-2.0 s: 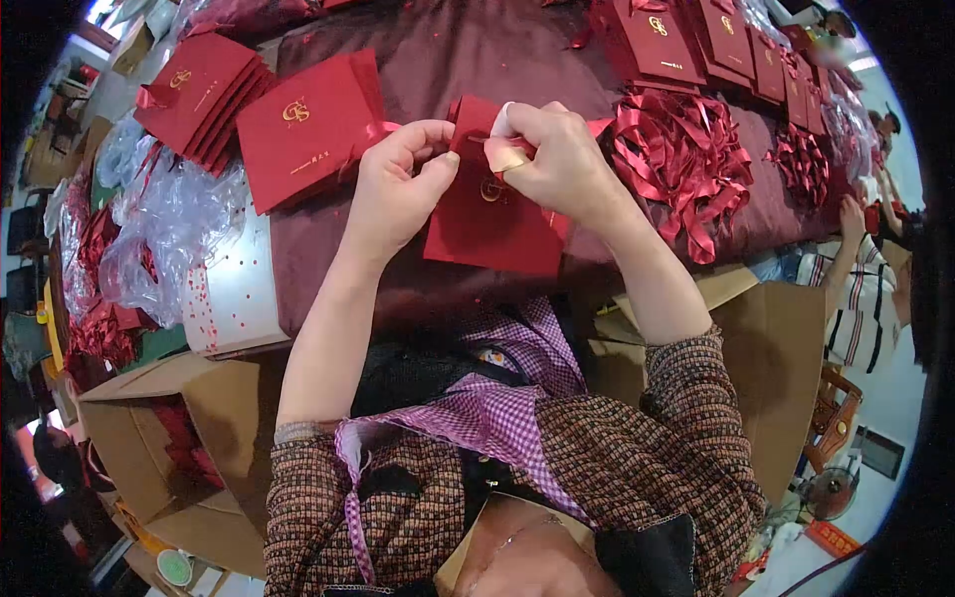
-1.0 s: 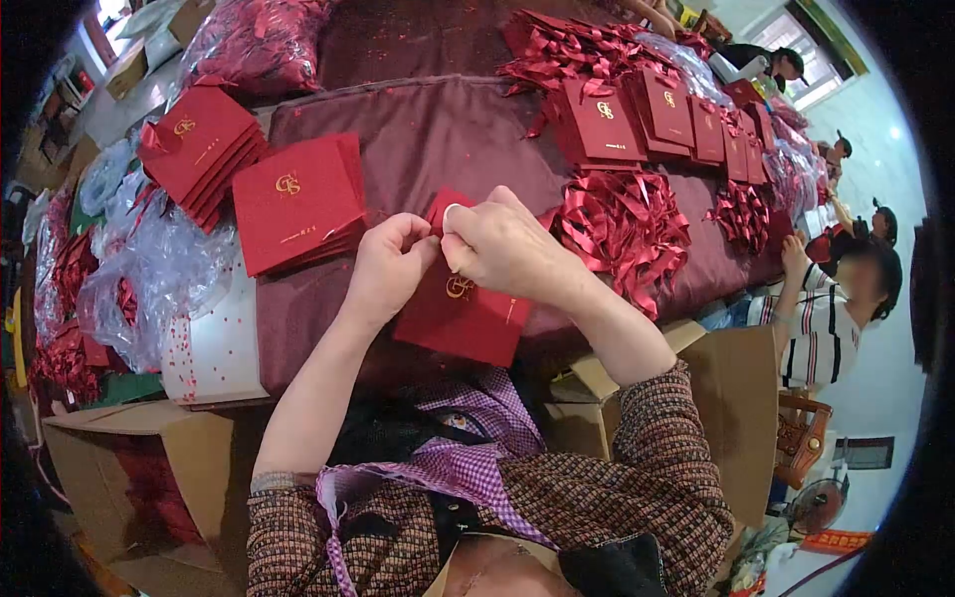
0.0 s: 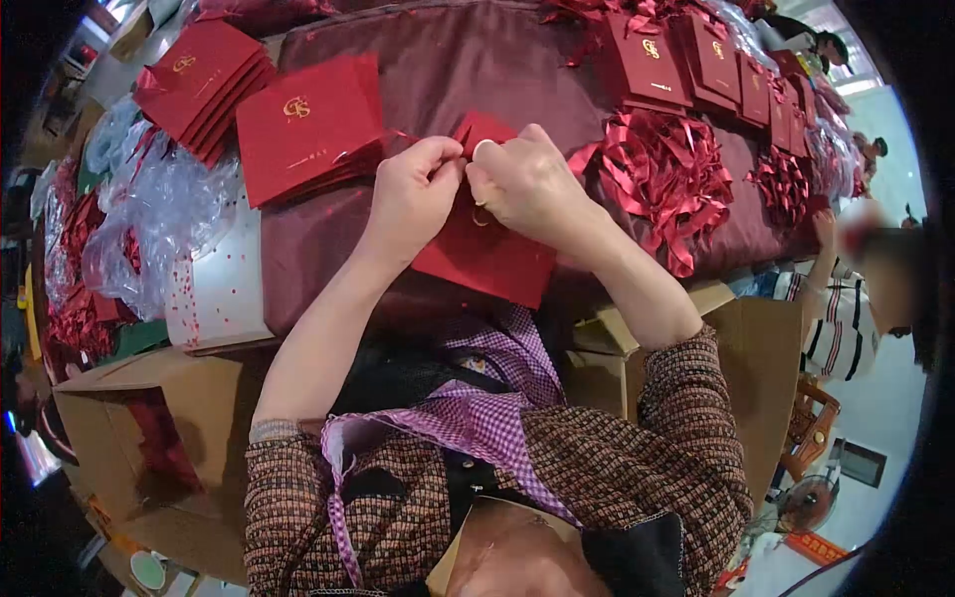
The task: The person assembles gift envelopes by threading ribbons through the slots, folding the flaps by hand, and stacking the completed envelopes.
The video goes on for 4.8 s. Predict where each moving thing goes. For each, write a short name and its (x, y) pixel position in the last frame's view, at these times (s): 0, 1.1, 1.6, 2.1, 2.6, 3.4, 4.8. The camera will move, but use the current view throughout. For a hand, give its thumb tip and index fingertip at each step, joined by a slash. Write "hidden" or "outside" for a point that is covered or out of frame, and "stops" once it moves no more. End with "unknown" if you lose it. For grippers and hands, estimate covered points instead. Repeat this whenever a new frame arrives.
red paper gift bag with gold logo: (489, 224) (521, 263) (530, 242) (514, 213) (471, 192) (492, 161) (508, 161)
red satin ribbon: (579, 158) (503, 173) (485, 154) (525, 150) (549, 125) (509, 122) (506, 125)
left hand: (457, 160)/(460, 151) (464, 156)/(472, 162) (381, 123)/(397, 123) (448, 194)/(436, 192) (397, 174)/(389, 180) (428, 192)/(435, 165) (448, 201)/(446, 180)
right hand: (473, 172)/(493, 175) (543, 179)/(534, 170) (564, 162)/(554, 155) (557, 153)/(537, 104) (655, 130)/(634, 120) (513, 212)/(517, 195) (480, 202)/(488, 198)

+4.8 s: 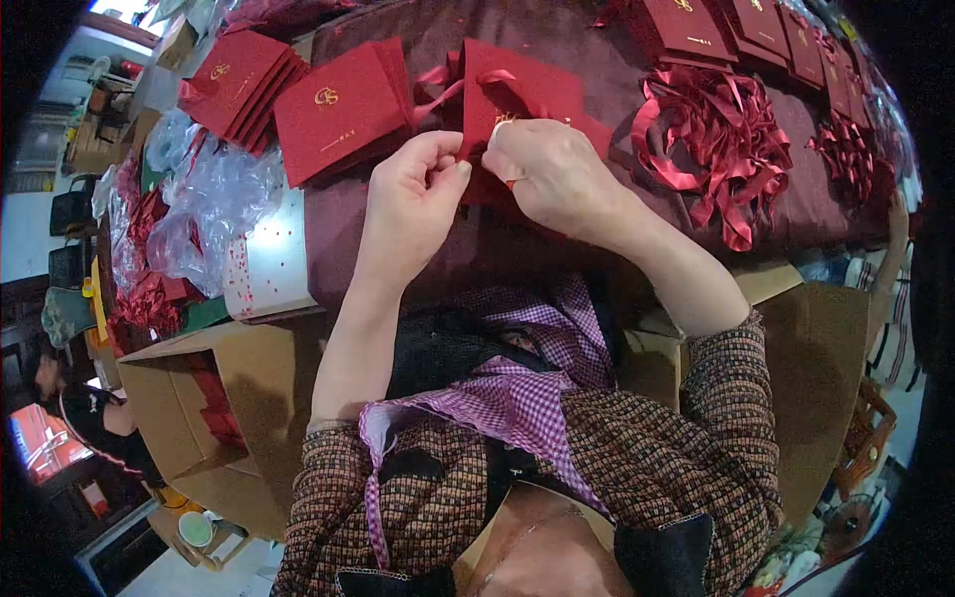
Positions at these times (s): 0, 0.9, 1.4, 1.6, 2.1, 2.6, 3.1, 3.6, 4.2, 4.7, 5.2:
red paper gift bag with gold logo: (522, 122) (531, 144) (550, 250) (553, 265) (571, 214) (458, 192) hidden outside outside (677, 3) (693, 19)
red satin ribbon: (515, 87) (519, 101) (522, 231) (524, 241) (568, 155) (455, 118) hidden hidden hidden hidden hidden
left hand: (464, 167)/(462, 147) (465, 187)/(473, 175) (466, 217)/(479, 212) (462, 212)/(477, 212) (399, 145)/(422, 145) (417, 138)/(438, 135) (448, 162)/(472, 162) (439, 173)/(447, 170) (430, 165)/(438, 164) (434, 165)/(440, 163) (444, 154)/(439, 148)
right hand: (496, 166)/(506, 162) (505, 197)/(515, 180) (534, 190)/(536, 175) (544, 213)/(546, 197) (585, 137)/(587, 134) (562, 303)/(486, 188) outside (764, 18)/outside outside (683, 58)/(670, 16) (703, 55)/(692, 26)

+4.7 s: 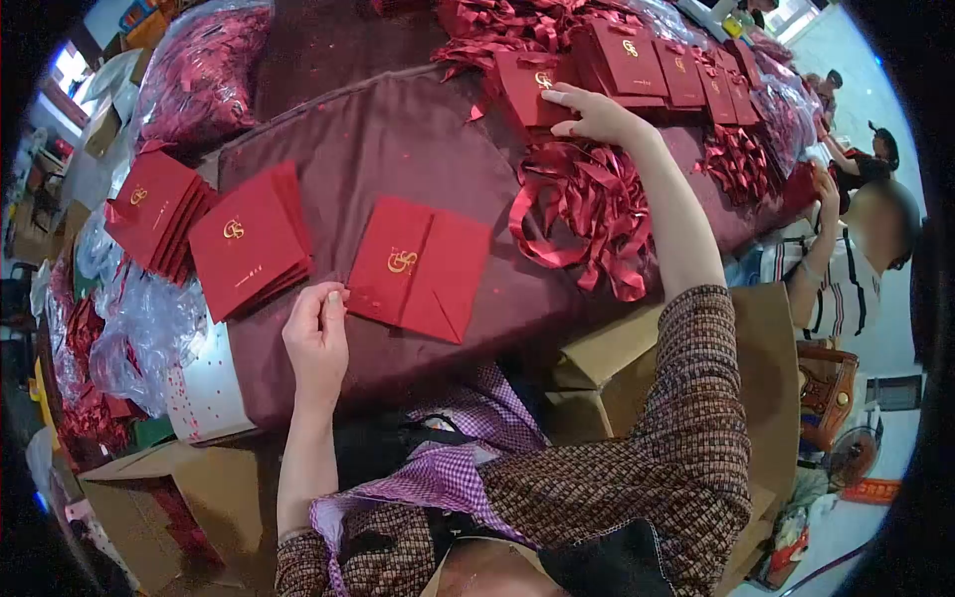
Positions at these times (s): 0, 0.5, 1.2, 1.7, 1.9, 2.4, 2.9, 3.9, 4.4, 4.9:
red paper gift bag with gold logo: (540, 87) (539, 143) stops
red paper gift bag with gold logo: (418, 269) (418, 269) (419, 280) (422, 295) (414, 299) (406, 315) (406, 322) (414, 327) (420, 327) (426, 335)
red satin ribbon: hidden hidden (484, 249) (506, 292) (511, 295) (533, 275) (534, 280) (533, 285) stops
left hand: (334, 294)/(339, 290) (339, 288)/(334, 282) (388, 258)/(359, 238) (384, 254)/(369, 245) (378, 262)/(376, 250) (368, 277)/(367, 255) (368, 284)/(362, 261) (379, 292)/(370, 268) (380, 292)/(376, 266) (374, 287)/(373, 277)
right hand: (556, 131)/(541, 90) (569, 130)/(558, 102) (497, 239)/(472, 229) (434, 254)/(417, 242) (426, 258)/(418, 250) (407, 264)/(401, 253) (399, 281)/(399, 269) (391, 276)/(402, 270) (393, 269)/(399, 267) (402, 295)/(399, 272)

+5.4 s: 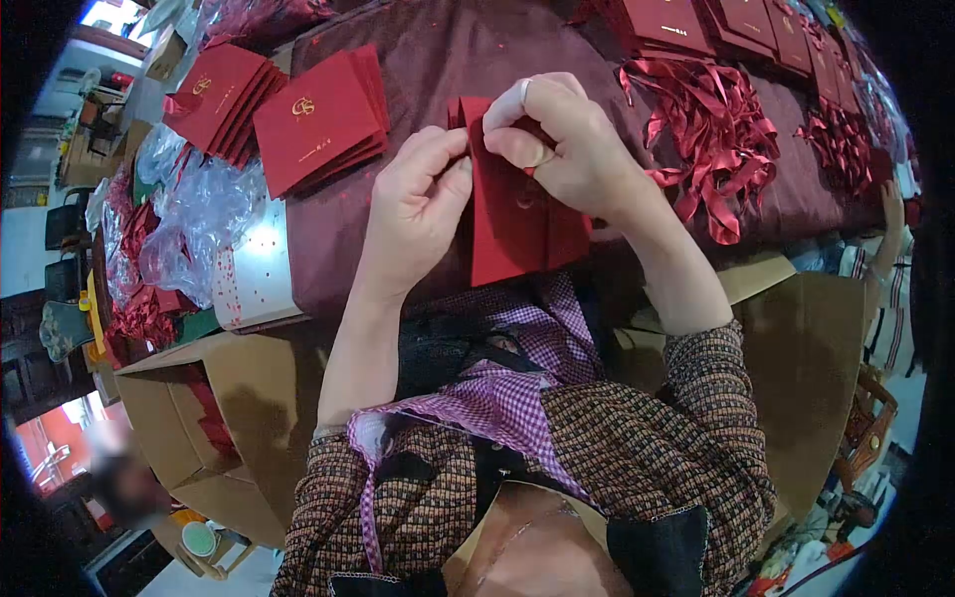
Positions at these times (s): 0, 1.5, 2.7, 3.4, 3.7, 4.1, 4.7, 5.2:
red paper gift bag with gold logo: (522, 197) (496, 186) (493, 157) (496, 156) (494, 159) (501, 165) (498, 169) (531, 277)
red satin ribbon: (651, 179) (519, 150) (505, 126) (487, 117) (486, 117) (476, 118) (490, 115) (499, 261)
left hand: (471, 168)/(472, 150) (433, 182)/(421, 185) (430, 168)/(437, 153) (442, 188)/(452, 158) (445, 190)/(451, 161) (451, 200)/(451, 174) (444, 201)/(454, 192) (449, 229)/(450, 236)
right hand: (494, 140)/(502, 131) (530, 112)/(525, 78) (572, 165)/(564, 152) (492, 209)/(502, 201) (490, 205)/(504, 201) (490, 194)/(507, 186) (502, 218)/(522, 205) (505, 239)/(516, 227)

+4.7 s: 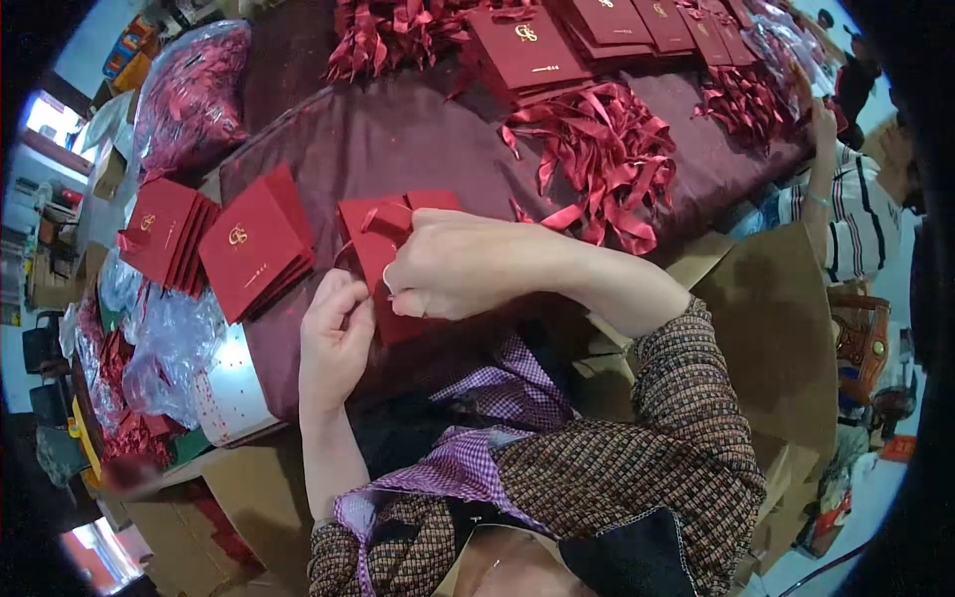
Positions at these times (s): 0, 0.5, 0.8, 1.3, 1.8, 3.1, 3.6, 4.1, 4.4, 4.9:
red paper gift bag with gold logo: (400, 266) (449, 350) (424, 359) (407, 350) (404, 290) (365, 279) (370, 277) (369, 283) (370, 284) (385, 285)
red satin ribbon: (382, 221) (419, 344) (349, 316) (365, 293) (356, 356) (352, 347) (356, 346) (361, 352) (370, 350) (382, 347)
red satin ribbon: hidden hidden hidden hidden (540, 197) (489, 232) (501, 230) (499, 233) (499, 233) (472, 213)
left hand: (365, 303)/(370, 294) (376, 326)/(378, 332) (298, 285)/(302, 302) (340, 298)/(365, 276) (331, 281)/(323, 265) (319, 276)/(308, 256) (317, 278)/(316, 259) (320, 282)/(316, 264) (331, 284)/(319, 260) (346, 284)/(331, 254)
right hand: (411, 308)/(427, 292) (412, 328)/(419, 316) (415, 335)/(418, 327) (395, 288)/(397, 289) (519, 140)/(499, 135) (348, 255)/(336, 246) (357, 256)/(351, 247) (347, 260)/(351, 248) stops

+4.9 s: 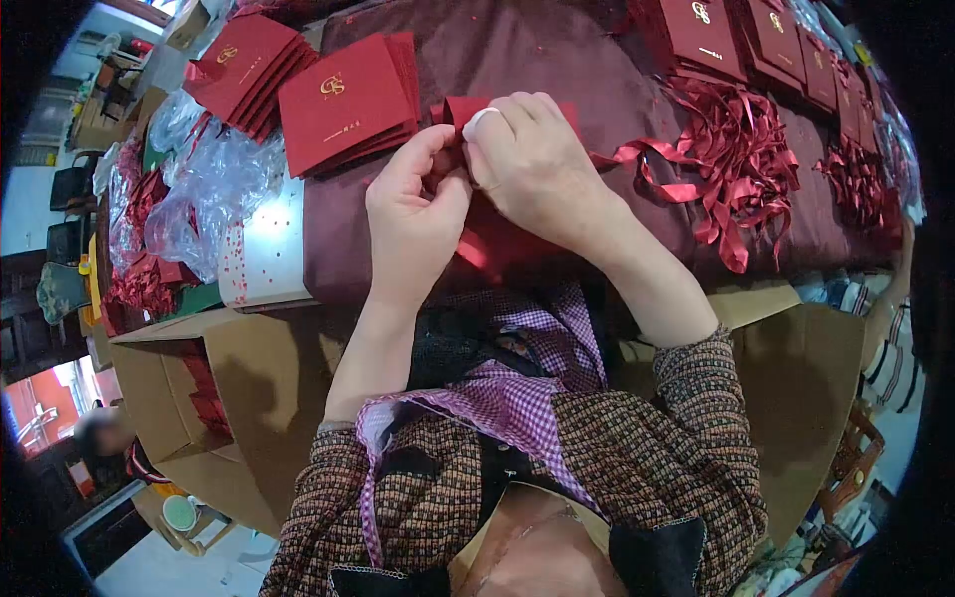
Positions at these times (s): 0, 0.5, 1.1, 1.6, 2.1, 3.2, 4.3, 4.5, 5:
red paper gift bag with gold logo: (507, 187) (530, 194) (521, 257) (546, 215) (545, 212) (557, 171) (538, 143) (538, 142) (540, 151)
red satin ribbon: (477, 254) (494, 242) (473, 244) (509, 206) (442, 150) hidden hidden hidden hidden
red satin ribbon: (634, 152) (643, 165) (518, 185) (492, 135) (497, 129) (658, 120) (539, 104) stops
left hand: (461, 170)/(455, 131) (462, 161)/(465, 143) (459, 161)/(475, 170) (438, 186)/(438, 136) (346, 157)/(333, 134) (489, 148)/(483, 148) (486, 164)/(499, 134) (487, 168)/(500, 141) (488, 169)/(501, 144)
right hand: (476, 145)/(487, 136) (502, 157)/(510, 146) (512, 141)/(481, 138) (560, 120)/(536, 121) (543, 120)/(523, 97) (719, 150)/(718, 130) (530, 186)/(532, 173) (526, 180)/(530, 169) (521, 168)/(539, 172)

